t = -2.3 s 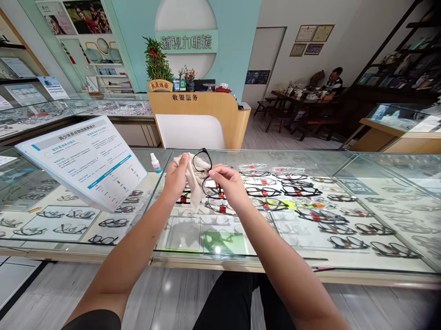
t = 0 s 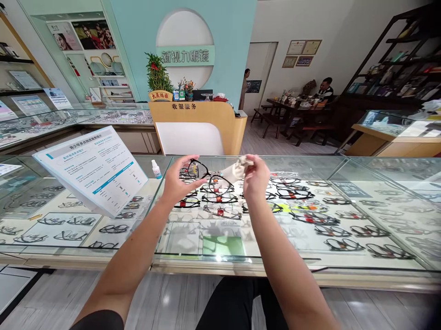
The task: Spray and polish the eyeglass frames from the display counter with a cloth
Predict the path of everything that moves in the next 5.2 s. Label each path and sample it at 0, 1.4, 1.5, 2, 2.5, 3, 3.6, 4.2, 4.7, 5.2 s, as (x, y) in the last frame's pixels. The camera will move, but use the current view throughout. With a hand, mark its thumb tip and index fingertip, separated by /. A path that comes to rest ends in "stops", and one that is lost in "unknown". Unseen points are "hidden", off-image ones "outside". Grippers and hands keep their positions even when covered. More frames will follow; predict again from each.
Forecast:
black eyeglasses with yellow tag: (207, 177) (210, 114) (211, 115) (214, 120) (214, 116) (209, 117) (208, 118) (207, 121) (206, 122) (204, 124)
beige cleaning cloth: (236, 171) (254, 136) (254, 138) (251, 140) (252, 138) (243, 142) (241, 142) (238, 143) (237, 144) (231, 145)
left hand: (207, 179)/(197, 157) (200, 125)/(177, 101) (202, 125)/(179, 104) (208, 131)/(184, 107) (211, 132)/(182, 98) (207, 127)/(180, 101) (209, 128)/(175, 102) (208, 131)/(170, 103) (207, 131)/(169, 105) (206, 135)/(170, 103)
right hand: (254, 155)/(248, 159) (224, 126)/(238, 110) (225, 127)/(237, 113) (222, 129)/(233, 132) (221, 128)/(235, 113) (215, 130)/(243, 95) (215, 130)/(241, 97) (213, 133)/(234, 104) (213, 133)/(233, 105) (210, 136)/(215, 126)

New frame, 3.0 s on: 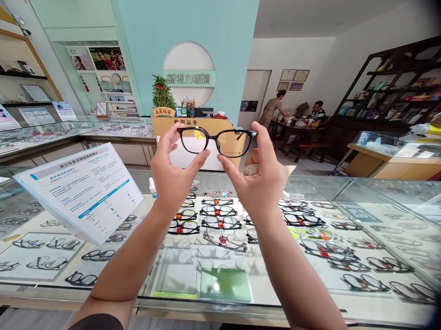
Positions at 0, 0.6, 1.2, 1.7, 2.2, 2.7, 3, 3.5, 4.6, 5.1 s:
black eyeglasses with yellow tag: (214, 141) (212, 142) (211, 145) (210, 147) (208, 149) (207, 147) (209, 146) (207, 140) (216, 146) (217, 146)
beige cleaning cloth: (251, 170) (248, 168) (244, 169) (243, 170) (236, 171) (236, 171) (237, 170) (254, 167) (252, 180) (252, 180)
left hand: (211, 152)/(184, 124) (213, 153)/(178, 125) (212, 155)/(172, 127) (211, 156)/(172, 130) (210, 161)/(173, 128) (208, 155)/(175, 122) (211, 155)/(178, 123) (207, 152)/(169, 123) (214, 158)/(179, 126) (214, 157)/(180, 123)
right hand: (220, 156)/(250, 121) (219, 155)/(247, 122) (217, 158)/(239, 128) (217, 157)/(238, 129) (213, 160)/(219, 148) (213, 159)/(218, 152) (215, 159)/(225, 142) (234, 148)/(241, 127) (258, 134)/(246, 163) (254, 137)/(254, 162)

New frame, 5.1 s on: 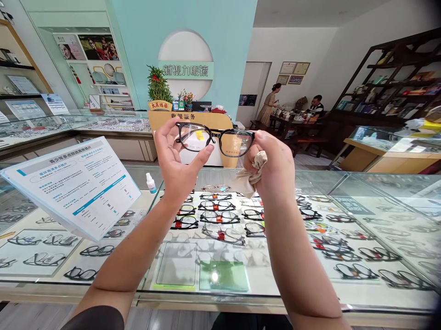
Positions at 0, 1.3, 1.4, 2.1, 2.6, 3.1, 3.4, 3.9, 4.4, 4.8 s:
black eyeglasses with yellow tag: (216, 139) (219, 164) (219, 164) (225, 145) (215, 150) (218, 154) (221, 172) (219, 177) (216, 184) (216, 184)
beige cleaning cloth: (252, 174) (250, 191) (250, 192) (252, 156) (244, 163) (256, 188) (270, 209) (269, 205) (264, 206) (260, 219)
left hand: (213, 151)/(177, 115) (225, 174)/(215, 126) (224, 173)/(214, 125) (216, 148)/(205, 149) (221, 152)/(211, 161) (220, 156)/(212, 161) (217, 173)/(214, 175) (220, 182)/(216, 178) (218, 180)/(214, 176) (186, 206)/(184, 202)
right hand: (255, 129)/(254, 156) (220, 166)/(220, 174) (219, 166)/(221, 177) (227, 143)/(228, 152) (213, 153)/(221, 162) (251, 137)/(258, 172) (284, 166)/(287, 195) (285, 170)/(285, 197) (286, 171)/(283, 194) (266, 192)/(270, 192)

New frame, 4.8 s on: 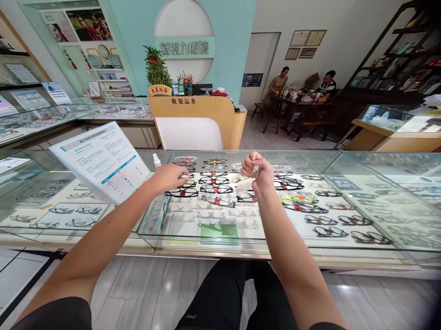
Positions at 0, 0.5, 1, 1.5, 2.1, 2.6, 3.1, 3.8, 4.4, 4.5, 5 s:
black eyeglasses with red tag: (182, 192) (184, 191) (194, 164) (204, 161) (210, 165) (207, 165) (209, 165) (208, 164) stops
beige cleaning cloth: (245, 183) (223, 204) (219, 187) (224, 179) (222, 183) (221, 183) (221, 184) (221, 183) (222, 182) (222, 182) (222, 177)
left hand: (188, 178)/(186, 177) (183, 193)/(182, 193) (196, 164)/(189, 167) (203, 158)/(201, 164) (211, 163)/(206, 168) (208, 161)/(204, 166) (210, 163)/(206, 168) (209, 162)/(204, 168) stops
right hand: (251, 162)/(255, 162) (220, 192)/(231, 187) (207, 173)/(222, 171) (215, 163)/(226, 162) (217, 169)/(221, 167) (216, 167)/(219, 166) (216, 170)/(220, 167) (214, 168)/(218, 167) (212, 166)/(216, 166) (212, 166)/(216, 165) (208, 169)/(213, 168)

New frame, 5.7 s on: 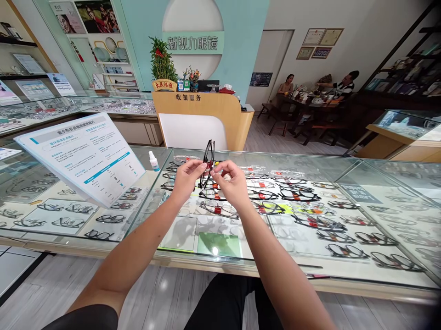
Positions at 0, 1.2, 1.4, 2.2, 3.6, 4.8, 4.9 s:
black eyeglasses with red tag: (208, 164) (214, 168) (215, 168) (201, 158) (212, 161) (218, 164) (218, 163)
beige cleaning cloth: (226, 181) (237, 174) (237, 174) (232, 178) (218, 181) (215, 191) (215, 191)
left hand: (209, 163)/(205, 166) (215, 169)/(211, 172) (217, 170)/(212, 172) (204, 160)/(201, 162) (214, 170)/(209, 169) (143, 153)/(147, 157) unknown
right hand: (212, 172)/(215, 173) (220, 164)/(240, 149) (220, 166)/(240, 148) (232, 176)/(229, 161) (205, 177)/(205, 162) (209, 172)/(210, 167) (209, 172)/(210, 167)

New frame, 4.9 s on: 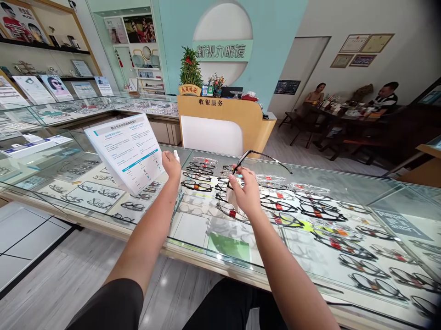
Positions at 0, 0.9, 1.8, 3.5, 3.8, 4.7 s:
black eyeglasses with red tag: (239, 168) (238, 167) (227, 173) (259, 162) (262, 161) (262, 161)
small white spray bottle: (177, 159) (177, 160) (211, 167) (170, 158) stops
right hand: (230, 175)/(230, 170) (231, 175)/(229, 168) (225, 178)/(219, 178) (258, 165)/(248, 159) (261, 163)/(252, 158) (262, 163)/(252, 158)

